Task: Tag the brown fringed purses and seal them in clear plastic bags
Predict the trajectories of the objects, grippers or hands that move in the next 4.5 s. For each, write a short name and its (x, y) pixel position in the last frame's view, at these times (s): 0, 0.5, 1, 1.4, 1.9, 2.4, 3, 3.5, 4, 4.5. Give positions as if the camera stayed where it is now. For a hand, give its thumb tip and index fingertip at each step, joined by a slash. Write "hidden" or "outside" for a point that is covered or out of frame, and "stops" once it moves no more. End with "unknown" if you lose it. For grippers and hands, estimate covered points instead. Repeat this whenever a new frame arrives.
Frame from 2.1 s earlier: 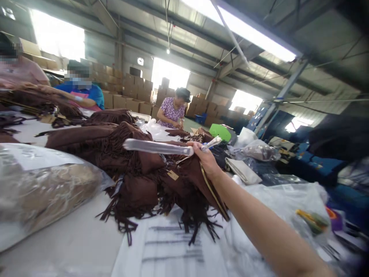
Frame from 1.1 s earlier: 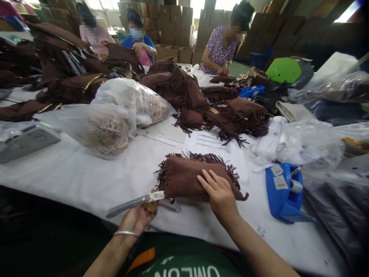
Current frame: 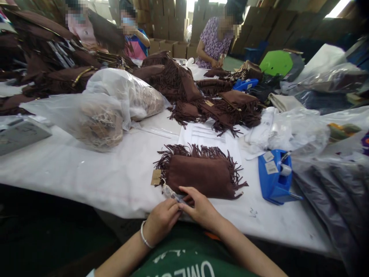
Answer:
brown fringed purse: (201, 175) (202, 176) (201, 176) (201, 176) (200, 178) (200, 175) (193, 181) (199, 178) (205, 180) (205, 184)
left hand: (178, 212)/(184, 206) (161, 182)/(157, 169) (145, 209)/(145, 202) (172, 216)/(181, 209) (174, 183)/(175, 173) (160, 202)/(171, 203) (152, 165)/(160, 159) (202, 199)/(210, 182) (209, 195)/(225, 184) (212, 208)/(224, 196)
right hand: (184, 202)/(180, 188) (178, 197)/(172, 184) (176, 202)/(172, 185) (184, 191)/(175, 181) (189, 181)/(188, 177) (184, 191)/(176, 178) (176, 200)/(169, 185) (226, 212)/(214, 208) (234, 195)/(223, 187) (236, 182)/(228, 170)

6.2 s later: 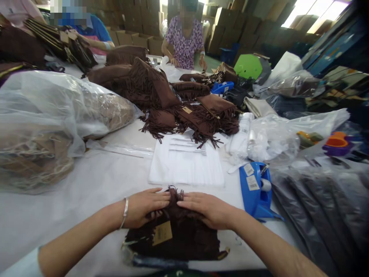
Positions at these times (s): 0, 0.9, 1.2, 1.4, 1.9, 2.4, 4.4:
brown fringed purse: (174, 229) (172, 226) (174, 231) (176, 230) (172, 228) (180, 221) (177, 227)
clear plastic bag: (187, 162) (187, 162) (187, 162) (187, 162) (187, 162) (188, 164) (185, 175)
left hand: (161, 214)/(175, 205) (137, 222)/(151, 217) (170, 204)/(176, 188) (178, 226)/(189, 210) (186, 182)/(190, 182) (188, 171)/(181, 173) (146, 182)/(152, 182)
right hand: (194, 216)/(179, 204) (167, 201)/(159, 196) (191, 260)/(174, 243) (209, 202)/(204, 186) (195, 238)/(188, 221) (206, 192)/(196, 192) (214, 199)/(209, 199)

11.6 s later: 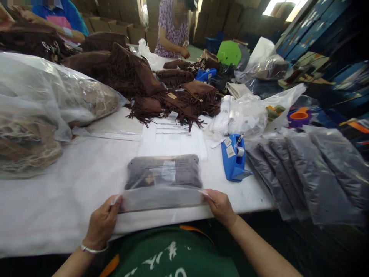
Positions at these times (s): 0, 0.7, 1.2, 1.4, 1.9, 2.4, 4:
brown fringed purse: (164, 175) (164, 181) (163, 181) (162, 181) (161, 181) (157, 183) (158, 186)
clear plastic bag: (164, 182) (165, 184) (163, 184) (163, 183) (161, 183) (156, 185) (157, 188)
piece of clear tape: hidden hidden (248, 161) (250, 171) (251, 176) (164, 172) hidden
left hand: (120, 200)/(122, 198) (167, 185)/(163, 187) unknown
right hand: (205, 195)/(201, 195) (209, 181)/(210, 190) (258, 169)/(248, 168) (259, 175)/(251, 175) (253, 179)/(263, 173) (177, 190)/(165, 171) (136, 177)/(139, 171)

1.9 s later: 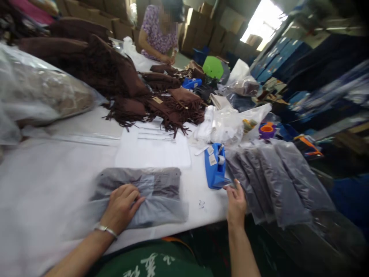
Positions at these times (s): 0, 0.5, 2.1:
clear plastic bag: (138, 199) (131, 202) (133, 205)
piece of clear tape: (228, 185) (142, 186) hidden
left hand: (143, 200)/(139, 202) (140, 201)/(137, 204) (93, 212)/(90, 218)
right hand: (230, 188)/(238, 182) (156, 206)/(144, 185) (107, 193)/(112, 185)

